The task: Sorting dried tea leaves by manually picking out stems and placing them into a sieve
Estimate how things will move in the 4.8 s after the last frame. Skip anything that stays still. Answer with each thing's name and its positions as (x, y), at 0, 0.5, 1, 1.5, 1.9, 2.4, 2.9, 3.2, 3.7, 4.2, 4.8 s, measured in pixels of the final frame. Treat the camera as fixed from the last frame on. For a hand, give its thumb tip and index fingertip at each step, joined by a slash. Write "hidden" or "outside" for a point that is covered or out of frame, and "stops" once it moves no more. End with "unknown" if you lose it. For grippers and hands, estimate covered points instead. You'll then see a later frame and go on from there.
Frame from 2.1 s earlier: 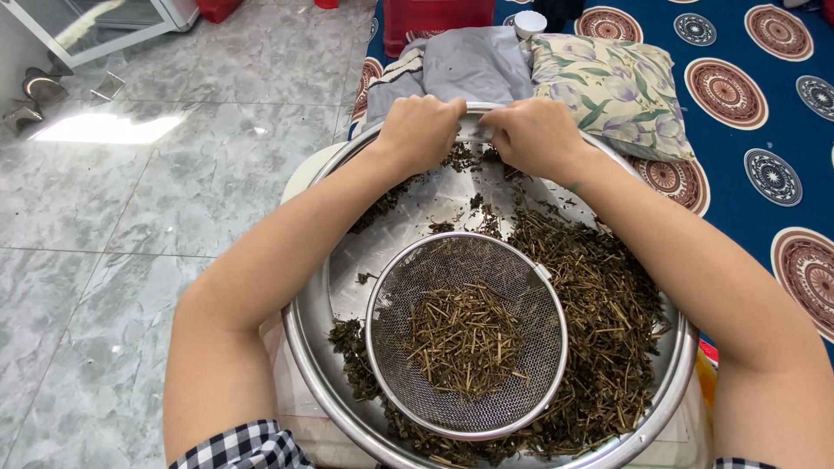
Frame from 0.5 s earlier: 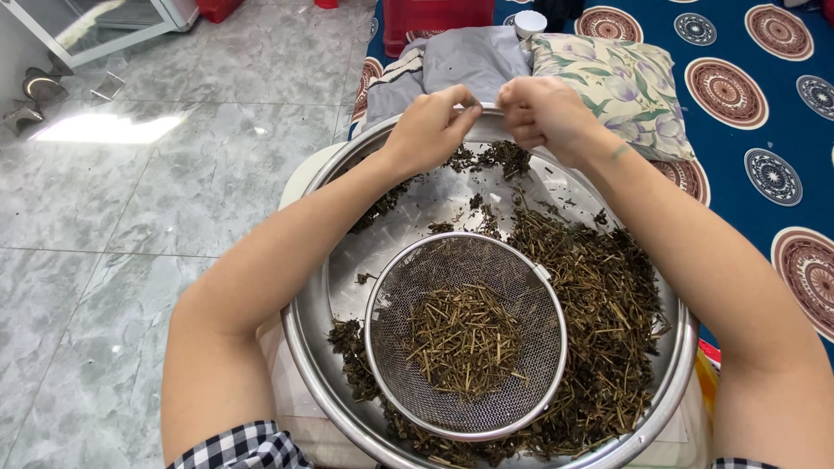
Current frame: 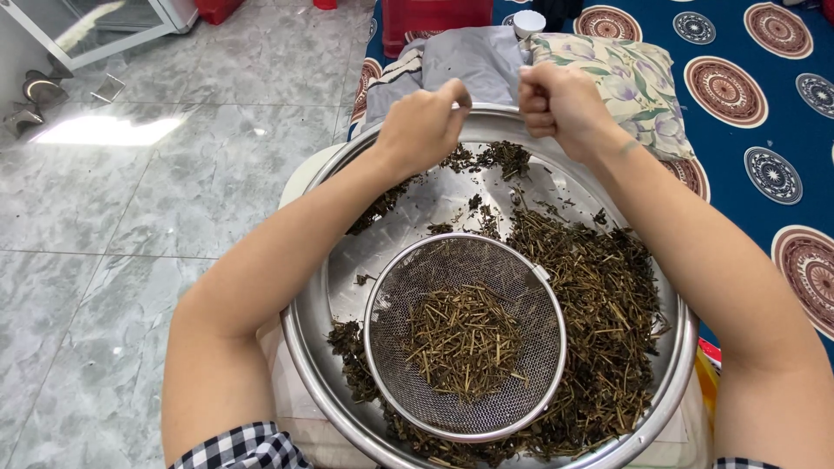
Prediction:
small clump of dried tea leaves: (459, 159) (459, 159) (459, 159) (479, 167) (478, 166) (473, 169) (452, 162) (450, 163) (444, 161) (454, 164) (454, 164)
left hand: (465, 106)/(468, 112) (456, 140)/(454, 136) (435, 158)/(436, 165) (450, 182)/(448, 185) (459, 185)/(454, 194) (448, 161)/(446, 160) (443, 95)/(441, 104) (423, 91)/(415, 98) (426, 93)/(419, 101) (437, 97)/(426, 111) (479, 113)/(462, 130)
right hand: (522, 73)/(539, 97) (497, 151)/(474, 144) (496, 151)/(483, 153) (498, 148)/(485, 151) (501, 159)/(491, 163) (499, 164)/(485, 167) (490, 162)/(460, 147) (474, 160)/(452, 155) (446, 163)/(451, 161) (483, 106)/(492, 123) (477, 84)/(480, 124)

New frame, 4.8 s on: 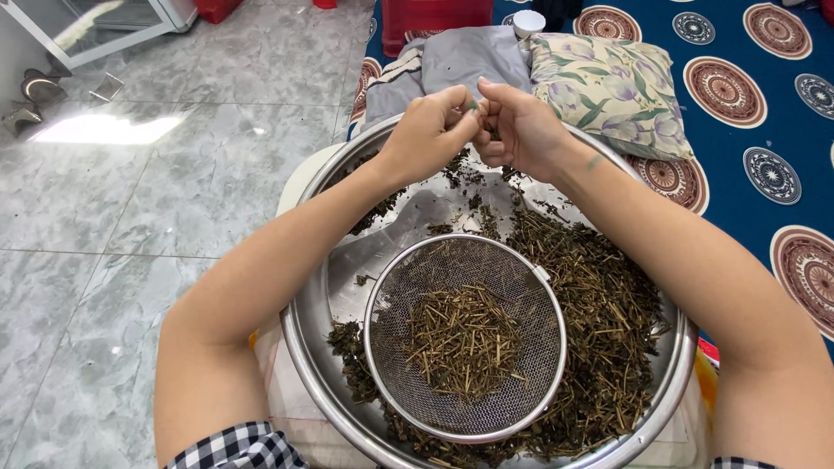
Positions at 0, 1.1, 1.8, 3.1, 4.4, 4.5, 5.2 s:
small clump of dried tea leaves: (456, 169) (456, 169) (435, 162) hidden (453, 167) (453, 162) (463, 163)
left hand: (479, 112)/(462, 129) (448, 123)/(424, 141) (443, 90)/(427, 119) (434, 59)/(414, 101) (448, 120)/(437, 117) (443, 129)/(437, 126) (434, 151)/(432, 150)
right hand: (477, 83)/(480, 123) (502, 84)/(510, 116) (439, 158)/(465, 162) (431, 165)/(433, 173) (451, 135)/(481, 150) (453, 158)/(478, 159) (489, 144)/(482, 146)

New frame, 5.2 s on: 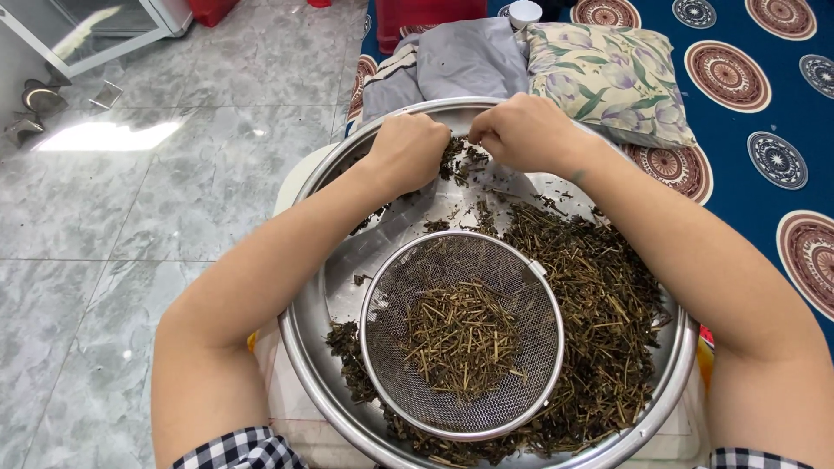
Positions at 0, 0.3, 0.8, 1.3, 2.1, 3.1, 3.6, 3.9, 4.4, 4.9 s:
small bunch of tea stems: hidden hidden hidden (459, 109) hidden (510, 110) (504, 108) hidden hidden hidden
left hand: (429, 148)/(427, 147) (429, 118)/(430, 118) (431, 117)/(437, 119) (453, 115)/(460, 121) (438, 77)/(439, 97) (421, 111)/(432, 105) (422, 116)/(430, 109) (423, 116)/(429, 113) (444, 101)/(441, 120) (463, 124)/(480, 129)
right hand: (483, 139)/(477, 142) (461, 148)/(453, 143) (457, 148)/(460, 142) (466, 110)/(473, 123) (456, 122)/(464, 136) (502, 102)/(495, 108) (509, 90)/(501, 94) (471, 158)/(473, 166) (484, 159)/(493, 168) (548, 63)/(547, 73)

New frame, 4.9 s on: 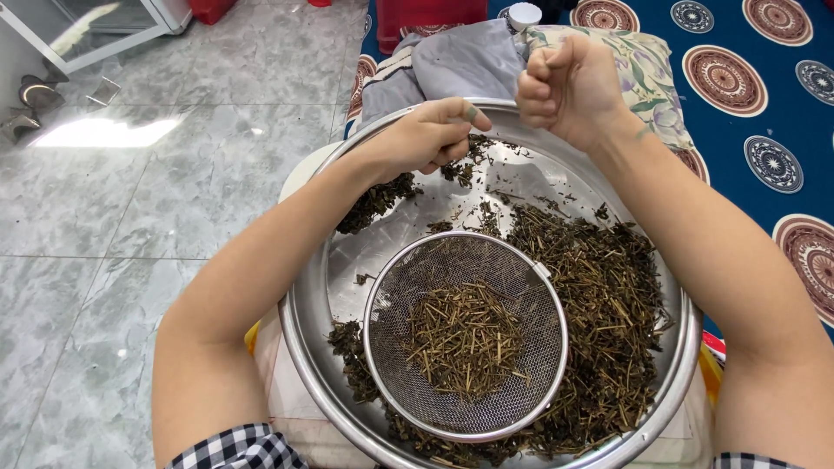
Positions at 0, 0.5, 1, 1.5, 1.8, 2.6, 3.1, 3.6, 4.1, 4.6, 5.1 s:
left hand: (467, 126)/(484, 131) (467, 183)/(478, 169) (469, 152)/(471, 154) (425, 100)/(427, 106) (428, 101)/(427, 108) (457, 106)/(462, 138) (454, 101)/(439, 128) (449, 92)/(429, 117) (447, 90)/(429, 117) (446, 87)/(425, 117) (455, 78)/(454, 149)
right hand: (553, 66)/(552, 76) (551, 45)/(548, 77) (502, 85)/(512, 103) (481, 153)/(472, 158) (460, 176)/(459, 165) (470, 133)/(464, 132) (476, 142)/(467, 143) (486, 154)/(477, 154) (478, 160)/(475, 160) (476, 162)/(487, 170) (465, 138)/(468, 145)

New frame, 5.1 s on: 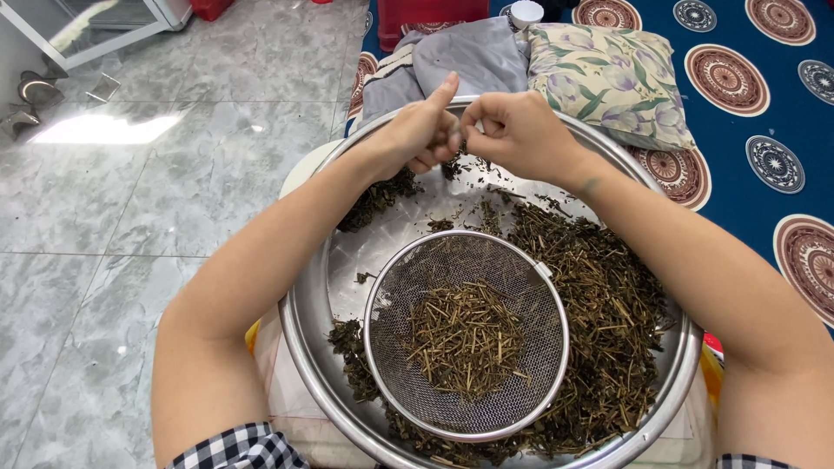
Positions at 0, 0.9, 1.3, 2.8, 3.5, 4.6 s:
left hand: (457, 76)/(455, 147) (441, 96)/(422, 108) (441, 101)/(418, 110) (449, 87)/(444, 137) (437, 78)/(420, 108) (438, 75)/(421, 109)
right hand: (467, 136)/(470, 143) (470, 161)/(458, 161) (468, 149)/(465, 151) (476, 125)/(474, 131) (470, 158)/(448, 160) (460, 161)/(452, 158)

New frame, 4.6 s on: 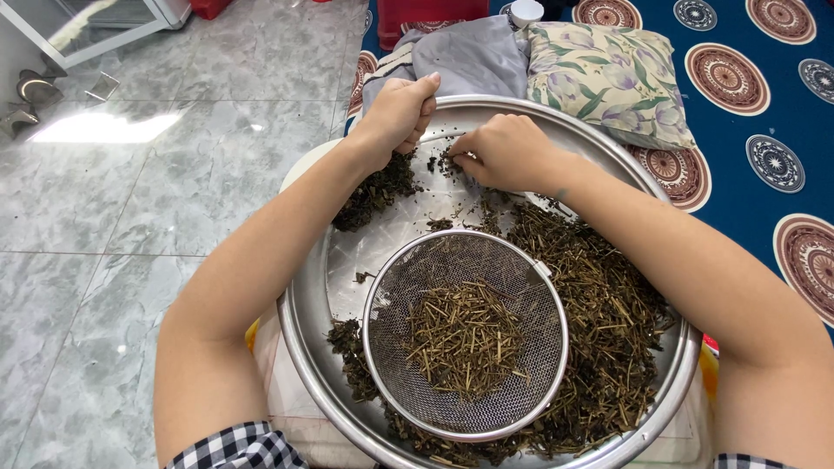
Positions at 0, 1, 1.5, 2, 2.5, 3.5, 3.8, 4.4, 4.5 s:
left hand: (437, 74)/(421, 108) (455, 89)/(440, 136) (435, 80)/(419, 106) (440, 80)/(424, 111) (449, 90)/(427, 121) (433, 77)/(422, 110) (435, 78)/(422, 111) (449, 83)/(438, 136) (455, 81)/(436, 137)
right hand: (460, 160)/(451, 157) (461, 127)/(465, 137) (451, 155)/(447, 156) (460, 164)/(475, 161) (468, 129)/(467, 136) (445, 168)/(452, 163) (445, 162)/(444, 159) (446, 128)/(449, 130) (435, 138)/(434, 135)

